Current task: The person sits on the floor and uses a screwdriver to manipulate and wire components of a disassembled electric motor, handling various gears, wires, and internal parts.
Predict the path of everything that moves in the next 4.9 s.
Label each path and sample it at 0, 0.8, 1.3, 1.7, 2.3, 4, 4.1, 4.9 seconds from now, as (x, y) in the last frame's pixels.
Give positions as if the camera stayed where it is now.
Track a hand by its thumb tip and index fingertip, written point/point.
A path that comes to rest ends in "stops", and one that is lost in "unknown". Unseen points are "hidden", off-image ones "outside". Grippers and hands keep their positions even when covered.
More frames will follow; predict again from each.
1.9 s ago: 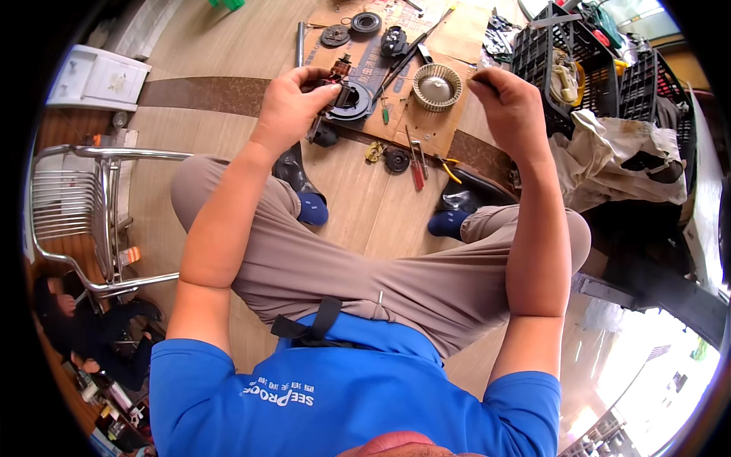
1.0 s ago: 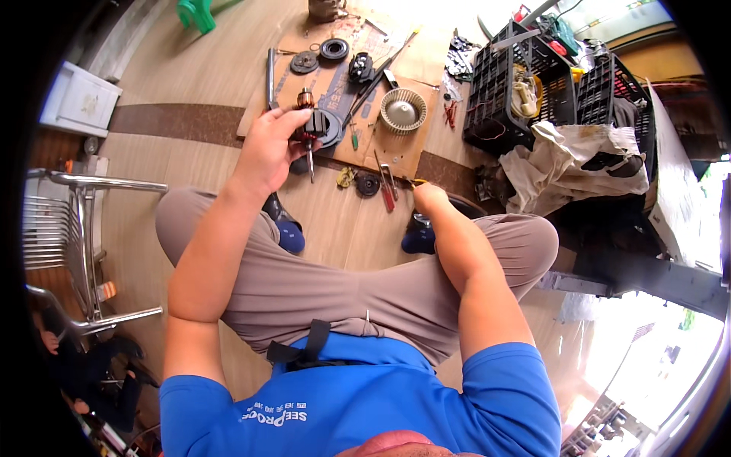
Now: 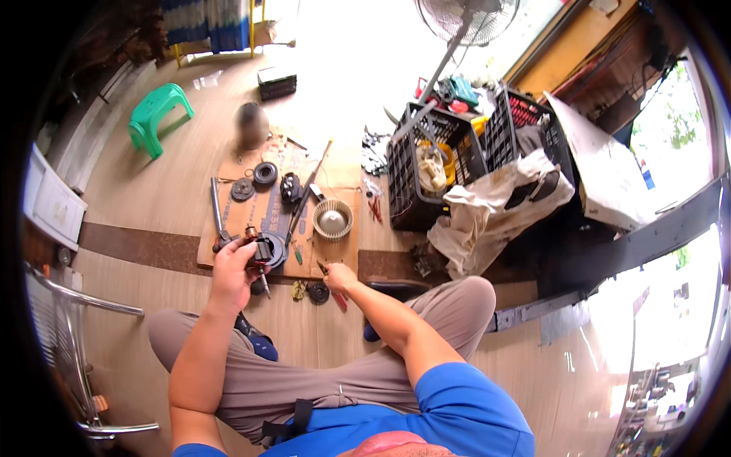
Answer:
motor rotor with copper windings and steel shaft: (258, 251) (271, 261) (271, 264) (279, 267) (285, 268) (242, 265) (243, 264) (261, 261)
yellow-handled cutting pliers: (326, 270) (306, 248) (310, 248) (304, 251) (303, 252) hidden hidden hidden
left hand: (252, 243)/(257, 238) (256, 251)/(272, 242) (253, 254)/(273, 243) (264, 255)/(281, 246) (272, 259)/(282, 246) (210, 236)/(254, 235) (210, 235)/(254, 235) (268, 262)/(263, 240)
right hand: (327, 276)/(328, 273) (319, 227)/(297, 241) (315, 266)/(310, 247) (315, 260)/(318, 242) (315, 260)/(320, 244) (341, 294)/(344, 290) (341, 290)/(344, 288) (333, 278)/(337, 276)

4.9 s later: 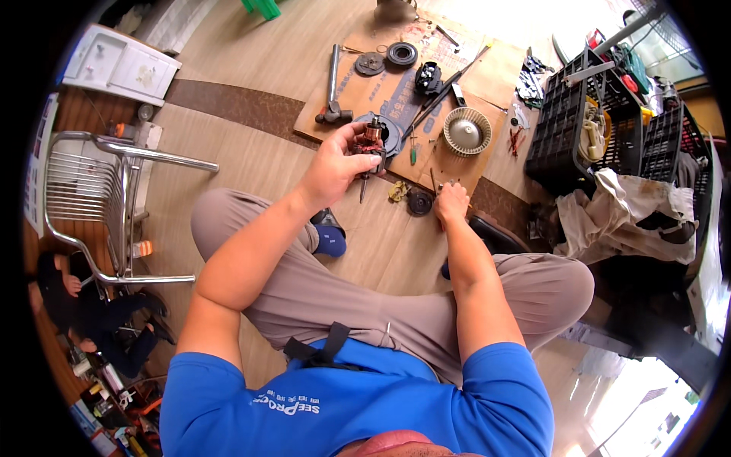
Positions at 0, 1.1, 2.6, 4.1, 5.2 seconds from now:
motor rotor with copper windings and steel shaft: (370, 151) hidden (384, 195) stops
small coil of thin copper wire: hidden (514, 151) (532, 140) (526, 219) (591, 163)
left hand: (379, 157)/(381, 127) (385, 192)/(380, 179) (436, 196)/(441, 112) (212, 33)/(231, 27) unknown
right hand: (444, 191)/(449, 191) (523, 143)/(506, 148) (551, 124)/(539, 118) (518, 213)/(523, 221) (577, 174)/(584, 168)

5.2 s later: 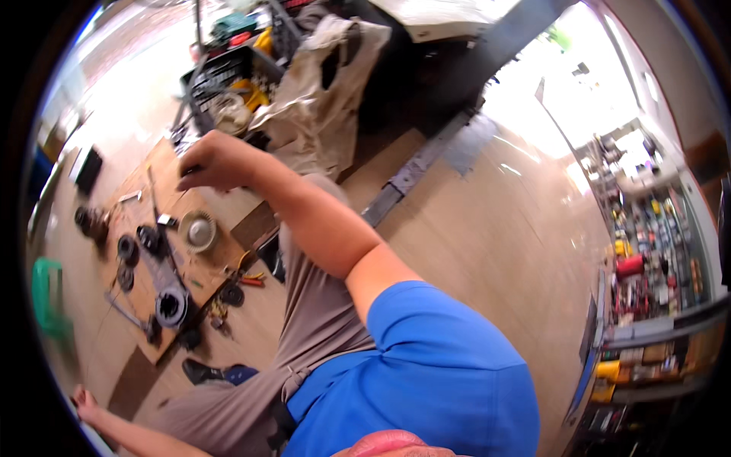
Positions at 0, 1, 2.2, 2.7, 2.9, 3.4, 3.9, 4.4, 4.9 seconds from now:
small coil of thin copper wire: (188, 173) (226, 205) (145, 280) (152, 293) (145, 290) (144, 300) (145, 295) (151, 292) (154, 295)
right hand: (189, 189)/(192, 178) (237, 198)/(238, 196) (146, 280)/(146, 289) (153, 285)/(158, 292) (148, 287)/(148, 292) (149, 294)/(149, 295) (151, 293)/(149, 290) (158, 293)/(156, 290) (160, 296)/(162, 293)

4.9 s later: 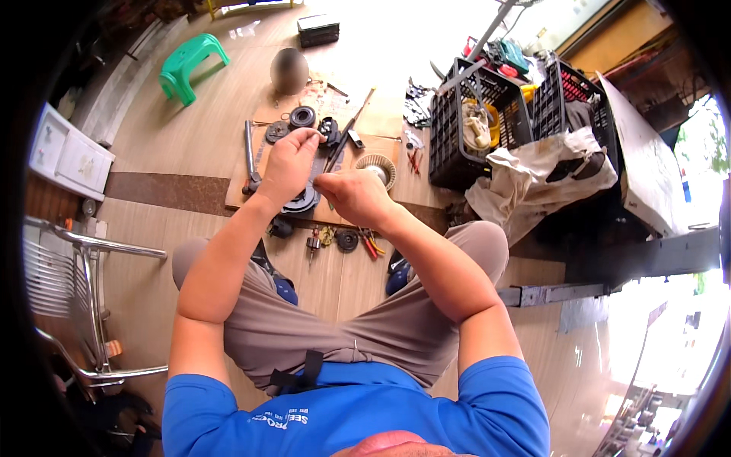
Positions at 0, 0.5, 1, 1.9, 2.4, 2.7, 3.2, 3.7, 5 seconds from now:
small coil of thin copper wire: (315, 183) (316, 181) (324, 176) (337, 160) (315, 147) (313, 154) (301, 171) (320, 174) (342, 172)
left hand: (316, 140)/(321, 144) (310, 146)/(317, 153) (323, 173)/(326, 179) (329, 164)/(330, 170) (309, 137)/(317, 143) (300, 125)/(309, 129) (286, 119)/(293, 125) (318, 154)/(319, 159) (339, 174)/(339, 177)
right hand: (321, 190)/(324, 189) (326, 188)/(329, 188) (332, 183)/(334, 185) (340, 166)/(348, 170) (325, 169)/(321, 157) (318, 159)/(321, 160) (306, 178)/(313, 177) (323, 183)/(327, 181) (345, 171)/(352, 170)

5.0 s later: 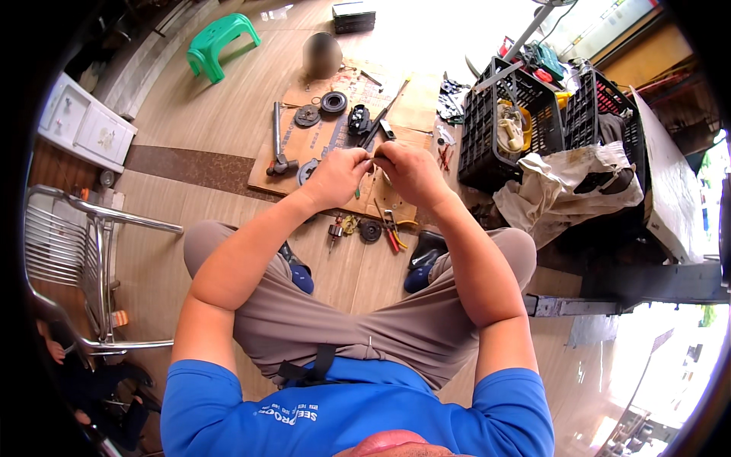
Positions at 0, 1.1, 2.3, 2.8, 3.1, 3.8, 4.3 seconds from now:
small coil of thin copper wire: (373, 161) (342, 156) (361, 160) (373, 161) (378, 159) (355, 154) (343, 165)
left hand: (369, 162)/(370, 165) (322, 109)/(329, 113) (361, 143)/(365, 153) (369, 154)/(371, 166) (372, 159)/(375, 172) (348, 130)/(355, 139) (328, 113)/(333, 118)
right hand: (376, 160)/(383, 159) (345, 161)/(345, 161) (369, 178)/(375, 172) (375, 171)/(382, 168) (384, 162)/(389, 158) (363, 160)/(363, 156) (346, 170)/(346, 171)

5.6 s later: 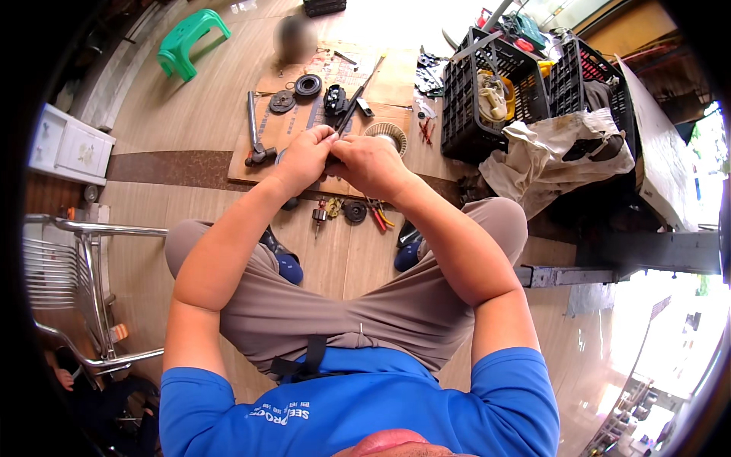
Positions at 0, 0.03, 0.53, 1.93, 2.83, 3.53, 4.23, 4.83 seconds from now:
small coil of thin copper wire: (332, 146) (332, 146) (347, 141) (315, 143) (311, 155) (318, 156) (328, 153) (348, 145)
left hand: (336, 137)/(341, 145) (336, 137)/(341, 145) (342, 141)/(345, 152) (301, 101)/(308, 105) (304, 97)/(312, 108) (308, 98)/(314, 111) (330, 132)/(334, 142) (345, 141)/(347, 154)
right hand: (328, 168)/(338, 157) (328, 168)/(337, 157) (351, 146)/(359, 142) (320, 145)/(319, 157) (311, 159)/(306, 162) (322, 169)/(326, 160) (333, 177)/(342, 167) (351, 148)/(357, 145)

